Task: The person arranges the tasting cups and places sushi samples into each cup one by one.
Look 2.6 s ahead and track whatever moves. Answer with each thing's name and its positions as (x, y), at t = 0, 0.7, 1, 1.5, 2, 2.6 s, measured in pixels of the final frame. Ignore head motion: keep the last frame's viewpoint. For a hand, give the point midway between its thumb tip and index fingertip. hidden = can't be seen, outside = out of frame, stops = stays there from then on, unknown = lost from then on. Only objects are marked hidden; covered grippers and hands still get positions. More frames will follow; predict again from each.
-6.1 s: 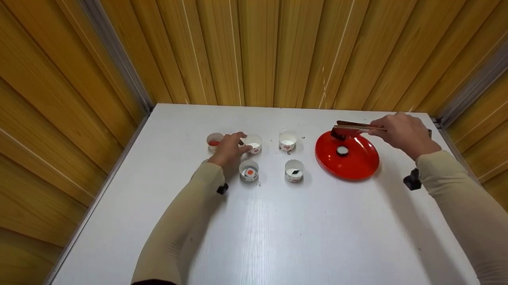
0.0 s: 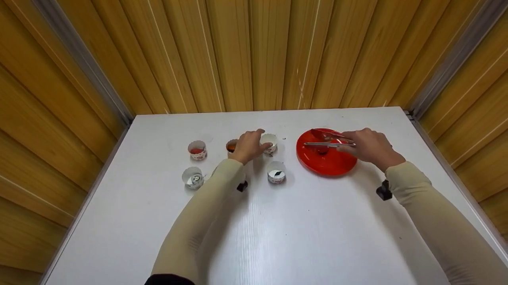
metal tongs: (332, 140) (342, 144) (343, 145) (342, 144) (343, 144) (336, 137)
right hand: (345, 147) (355, 150) (356, 151) (356, 152) (355, 152) (350, 144)

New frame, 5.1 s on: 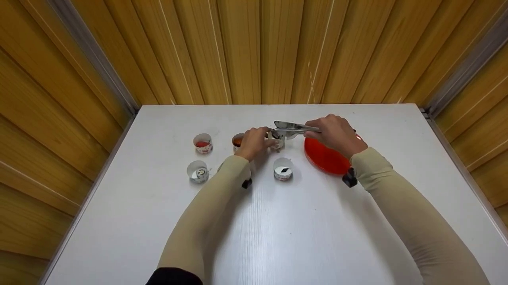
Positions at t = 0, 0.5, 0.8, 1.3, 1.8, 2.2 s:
metal tongs: (296, 128) (295, 128) (296, 128) (300, 127) (321, 128) (339, 135)
right hand: (310, 135) (309, 136) (310, 136) (314, 133) (335, 135) (354, 142)

